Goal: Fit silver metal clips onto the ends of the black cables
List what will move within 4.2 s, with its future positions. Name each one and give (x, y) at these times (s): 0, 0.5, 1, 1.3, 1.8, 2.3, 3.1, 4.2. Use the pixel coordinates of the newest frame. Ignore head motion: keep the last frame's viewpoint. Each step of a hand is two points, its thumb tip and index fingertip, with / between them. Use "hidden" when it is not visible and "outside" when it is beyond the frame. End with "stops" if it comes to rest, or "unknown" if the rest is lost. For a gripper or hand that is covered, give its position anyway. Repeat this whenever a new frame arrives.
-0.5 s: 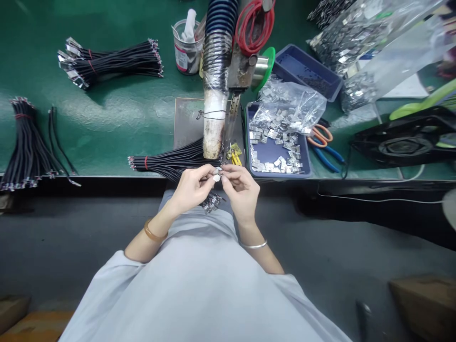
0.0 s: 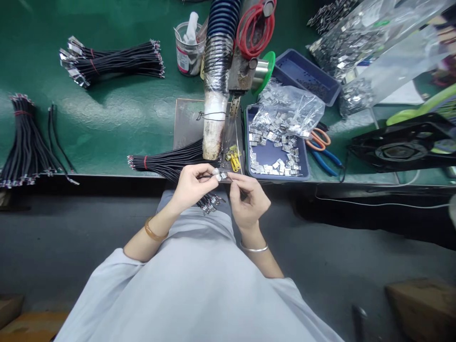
silver metal clip: (223, 176) (223, 172) (221, 166) (221, 166) (222, 167) (223, 169) (226, 176) (223, 172)
left hand: (221, 178)/(217, 182) (220, 174)/(220, 178) (220, 168)/(220, 173) (220, 168)/(220, 173) (220, 169)/(223, 172) (220, 173)/(224, 177) (220, 179)/(220, 183) (220, 173)/(222, 180)
right hand: (231, 183)/(229, 184) (225, 182)/(224, 186) (227, 174)/(225, 179) stops

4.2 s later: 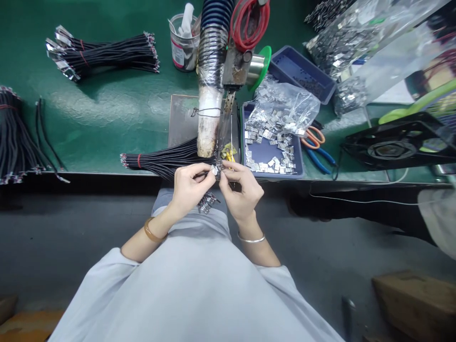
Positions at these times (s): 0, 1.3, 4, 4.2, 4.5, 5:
bundle of black cables with red band: (167, 161) (173, 156) (181, 159) (174, 161) (168, 163) (171, 163)
thin silver solder wire: (232, 147) (228, 126) (240, 126) (240, 126) (240, 126) (239, 168)
left hand: (214, 171)/(217, 177) (209, 166)/(207, 164) (206, 170)/(202, 176) (205, 171)/(202, 177) (203, 176)/(201, 176) (207, 180)/(208, 182)

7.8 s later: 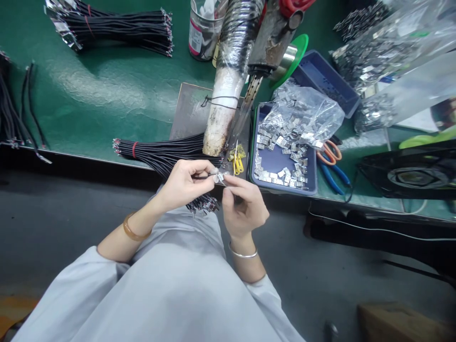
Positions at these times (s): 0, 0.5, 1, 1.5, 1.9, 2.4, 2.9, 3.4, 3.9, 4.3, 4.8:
silver metal clip: (221, 177) (222, 168) (221, 165) (222, 171) (222, 166) (221, 168) (221, 169) (223, 177) (226, 173) (223, 167) (224, 168)
thin silver solder wire: (236, 155) (240, 148) (236, 151) (235, 153) (236, 152) (237, 149) (236, 152) (237, 152) (252, 154) (243, 147) (243, 150)
left hand: (217, 179)/(215, 186) (217, 171)/(218, 176) (219, 167)/(220, 172) (219, 173)/(219, 179) (219, 170)/(221, 175) (219, 170)/(219, 177) (216, 172)/(219, 179) (213, 180)/(215, 189) (213, 175)/(215, 184) (217, 168)/(220, 177) (217, 170)/(219, 179)
right hand: (224, 188)/(225, 190) (225, 179)/(222, 186) (224, 175)/(220, 180) (227, 175)/(225, 175) (226, 173)/(224, 177) (226, 173)/(227, 180) (223, 176)/(223, 184) (227, 174)/(232, 180) (263, 182)/(268, 176) (226, 174)/(225, 178) (226, 175)/(226, 184)

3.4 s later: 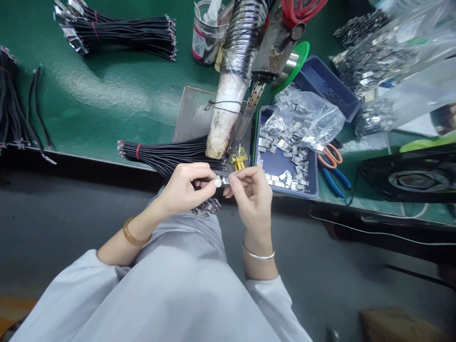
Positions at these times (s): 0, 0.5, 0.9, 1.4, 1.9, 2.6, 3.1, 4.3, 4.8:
silver metal clip: (225, 180) (228, 176) (226, 169) (227, 171) hidden hidden hidden hidden hidden
silver metal clip: hidden hidden hidden hidden hidden (277, 166) (242, 179) (228, 178) (227, 178)
thin silver solder wire: (239, 155) (253, 156) (245, 149) (246, 152) (292, 143) (259, 154) (237, 161) stops
left hand: (216, 182)/(217, 191) (215, 177)/(218, 186) (219, 170)/(222, 179) (219, 172)/(221, 181) (211, 183)/(213, 188) (214, 175)/(215, 177) (215, 178)/(215, 186) (222, 184)/(224, 190) (221, 182)/(223, 188)
right hand: (229, 176)/(234, 182) (265, 185)/(270, 178) (228, 176)/(227, 180) (229, 177)/(229, 186) (309, 185)/(320, 177) (278, 169)/(286, 172) (241, 179)/(244, 186) (234, 181)/(234, 185) (233, 184)/(234, 186)

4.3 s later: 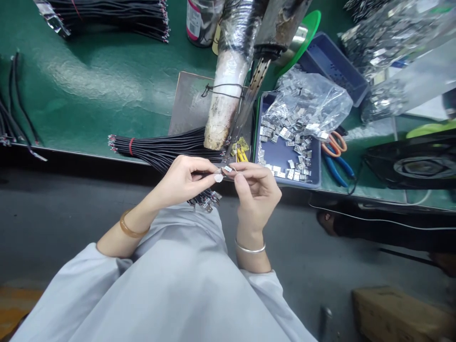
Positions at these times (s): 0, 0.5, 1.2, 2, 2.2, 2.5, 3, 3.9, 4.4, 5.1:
silver metal clip: (228, 170) (227, 171) (228, 170) (226, 166) (226, 164) (225, 163) (224, 162) (225, 161) (222, 167) (225, 165)
thin silver solder wire: (236, 152) (237, 152) (238, 152) (242, 142) stops
left hand: (222, 177)/(224, 183) (220, 175)/(222, 181) (217, 173)/(219, 179) (220, 170)/(220, 174) (219, 169)/(221, 172) (219, 166)/(222, 168) (220, 164)/(224, 166) (220, 164)/(226, 166) (218, 171)/(219, 175) (223, 170)/(222, 177)
right hand: (234, 174)/(234, 178) (233, 176)/(234, 178) (235, 178)/(236, 179) (223, 180)/(224, 185) (227, 177)/(227, 179) (227, 170)/(228, 173) (227, 168)/(227, 173) (227, 165)/(226, 168) (227, 168)/(226, 173) (230, 172)/(227, 174)

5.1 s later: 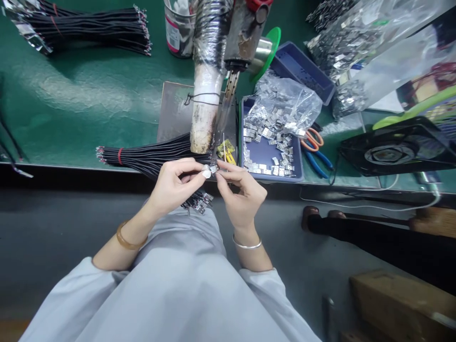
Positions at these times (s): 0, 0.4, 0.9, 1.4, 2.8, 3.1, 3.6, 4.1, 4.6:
thin silver solder wire: (224, 147) (221, 150) hidden hidden (228, 150) (225, 145) (229, 137) hidden hidden
left hand: (211, 173)/(211, 179) (208, 169)/(214, 172) (210, 164)/(212, 168) (207, 170)/(211, 176) (209, 172)/(210, 177) (208, 167)/(211, 173) (207, 169)/(210, 175) (203, 184)/(201, 188) (195, 159)/(196, 163)

